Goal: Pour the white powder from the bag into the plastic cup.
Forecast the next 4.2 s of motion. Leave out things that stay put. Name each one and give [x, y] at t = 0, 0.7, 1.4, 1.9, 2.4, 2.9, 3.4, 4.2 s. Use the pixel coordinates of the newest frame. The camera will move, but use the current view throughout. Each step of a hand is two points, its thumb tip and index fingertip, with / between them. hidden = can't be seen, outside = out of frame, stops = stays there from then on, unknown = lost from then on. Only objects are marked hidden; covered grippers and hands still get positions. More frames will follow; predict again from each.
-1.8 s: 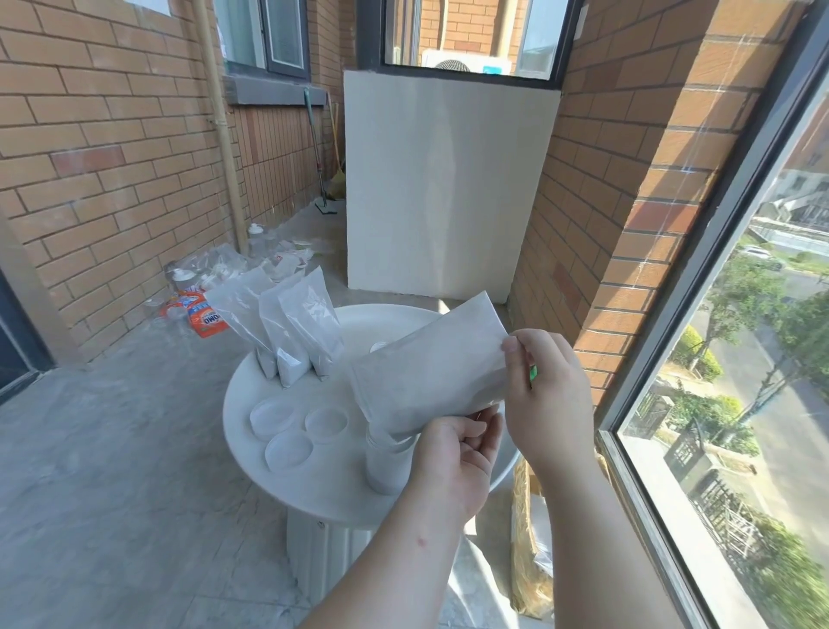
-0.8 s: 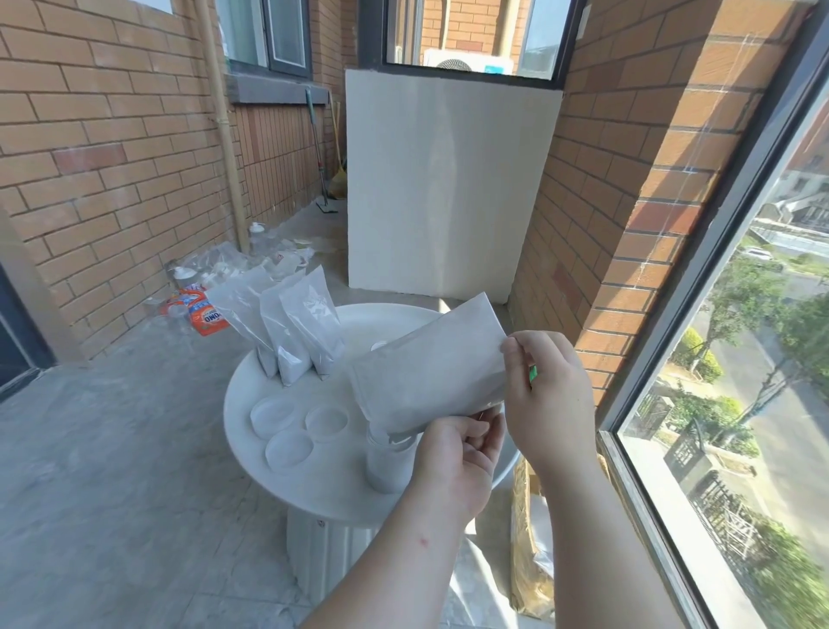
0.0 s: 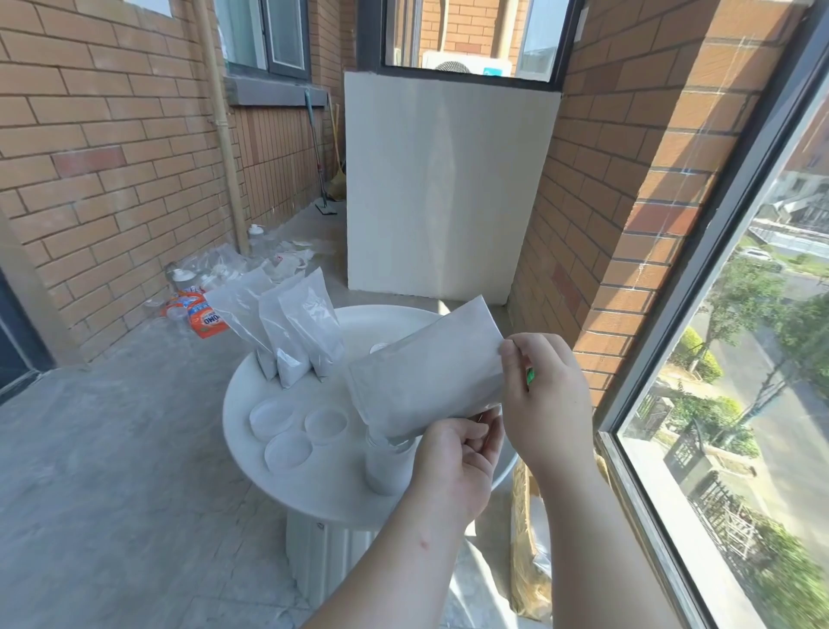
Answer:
left hand: [489, 443]/[495, 406] [488, 443]/[494, 405] [492, 437]/[495, 402] [491, 425]/[496, 393] stops
right hand: [513, 345]/[504, 353] [516, 345]/[508, 353] [508, 350]/[499, 356] [502, 359]/[494, 371] [503, 356]/[497, 365] [504, 348]/[497, 357] stops

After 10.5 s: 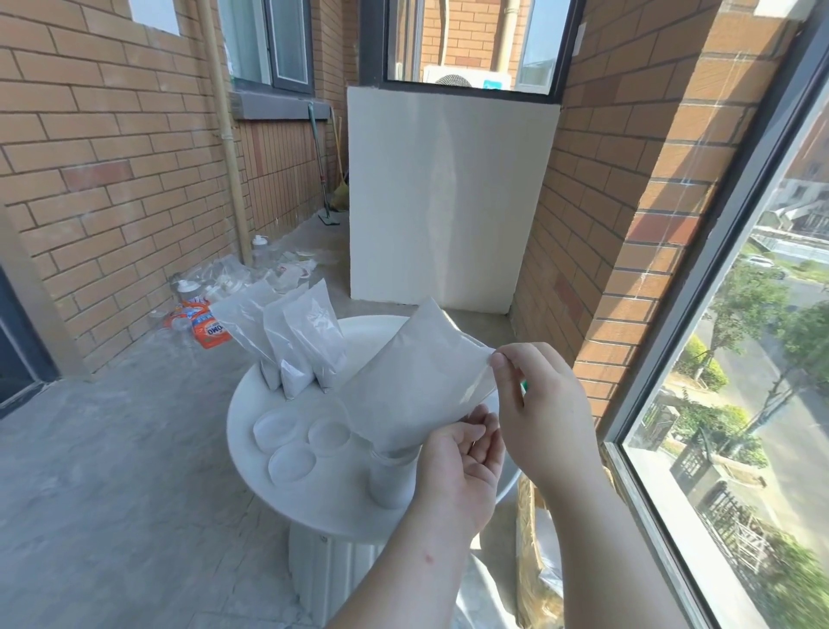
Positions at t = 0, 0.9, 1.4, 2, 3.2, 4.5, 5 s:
translucent bag of white powder: [416, 379] [414, 377] [410, 374] [405, 372] stops
left hand: [491, 441]/[488, 414] [491, 441]/[480, 417] [489, 446]/[475, 421] [488, 449]/[482, 416] [484, 454]/[465, 442] [488, 454]/[467, 437] [489, 450]/[478, 426]
right hand: [504, 358]/[497, 365] [503, 354]/[496, 362] [495, 350]/[490, 360] [485, 342]/[480, 349] [480, 340]/[474, 346] [484, 342]/[479, 349] [485, 342]/[479, 351]

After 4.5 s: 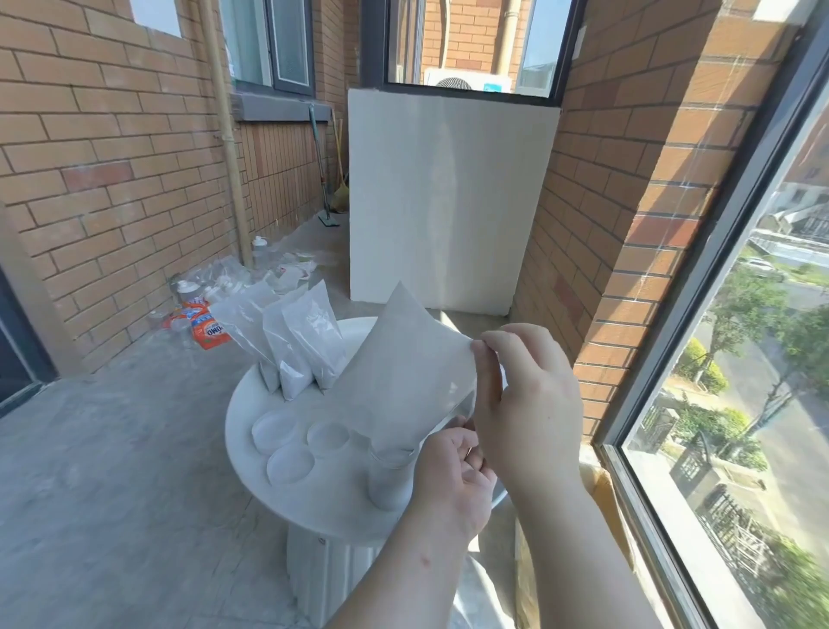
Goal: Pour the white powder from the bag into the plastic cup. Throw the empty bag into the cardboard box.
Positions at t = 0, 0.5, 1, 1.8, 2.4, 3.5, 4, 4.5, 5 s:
translucent bag of white powder: [403, 370] [402, 371] [400, 372] [406, 369] [412, 366] [401, 375] [451, 370] [569, 397] [621, 541]
left hand: [487, 456]/[466, 439] [488, 453]/[477, 429] [487, 456]/[465, 440] [483, 456]/[475, 418] [488, 455]/[481, 425] [489, 460]/[476, 437] [485, 435]/[484, 404] [560, 393]/[562, 385] [622, 536]/[639, 537]
right hand: [483, 344]/[478, 351] [484, 344]/[478, 353] [481, 346]/[477, 354] [492, 345]/[486, 355] [494, 346]/[488, 355] [488, 349]/[483, 359] [545, 363]/[530, 371] [638, 451]/[633, 454] [680, 572]/[680, 575]

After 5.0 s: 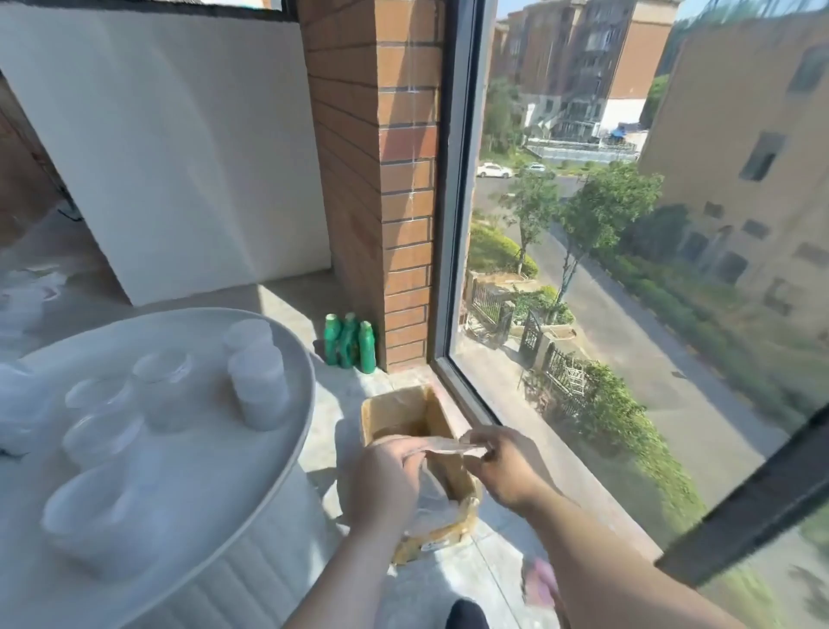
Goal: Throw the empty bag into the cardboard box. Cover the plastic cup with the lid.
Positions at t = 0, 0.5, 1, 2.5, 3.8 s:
translucent bag of white powder: [434, 450] [417, 460] [400, 469] stops
clear plastic cup: [104, 523] [104, 523] [104, 523] [81, 498] [88, 459]
round clear plastic lid: outside outside outside hidden [30, 420]
left hand: [416, 455]/[430, 448] [381, 497]/[403, 447] [325, 418]/[343, 391] outside [60, 399]/[51, 405]
right hand: [467, 461]/[467, 464] [465, 478]/[459, 473] [357, 379]/[347, 375] [48, 569]/[73, 484] [48, 517]/[82, 459]

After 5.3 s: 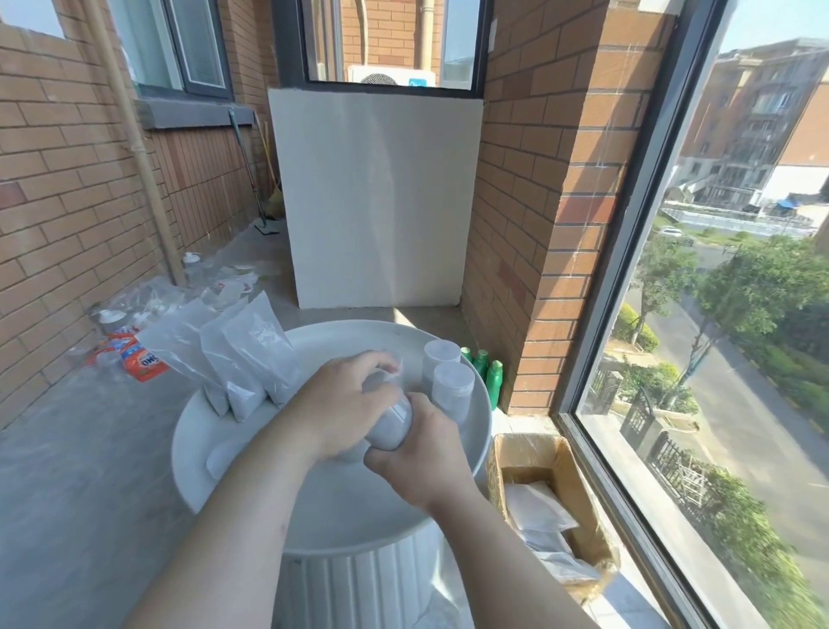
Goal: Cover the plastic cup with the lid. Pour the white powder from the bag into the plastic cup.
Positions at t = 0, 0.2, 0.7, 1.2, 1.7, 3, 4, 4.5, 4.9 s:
clear plastic cup: [389, 420] [392, 420] [426, 417] [449, 417] [453, 407] [453, 407] [453, 407] hidden hidden
round clear plastic lid: [383, 388] [386, 390] [424, 396] [456, 391] [459, 395] [459, 395] [459, 395] hidden hidden
clear plastic cup: [382, 369] [382, 369] [382, 369] [382, 369] [382, 369] [376, 381] [297, 405] stops
translucent bag of white powder: [263, 346] [263, 346] [263, 346] [263, 346] [263, 346] [263, 346] [263, 346] [255, 363] [274, 337]
translucent bag of white powder: [227, 363] [227, 363] [227, 363] [227, 363] [227, 363] [214, 357] [204, 355] [182, 371] [185, 359]
left hand: [396, 379]/[402, 370] [403, 378]/[384, 381] [392, 361]/[376, 344] [313, 397]/[322, 378] [304, 354]/[315, 366] [241, 358]/[277, 390] [174, 356]/[228, 367] [117, 352]/[181, 362] [135, 332]/[195, 345]
right hand: [372, 452]/[391, 420] [374, 454]/[394, 423] [392, 447]/[422, 405] [435, 419]/[461, 379] [400, 351]/[378, 369] [401, 376]/[392, 352] [321, 334]/[331, 357] [220, 323]/[235, 338] [298, 287]/[286, 282]

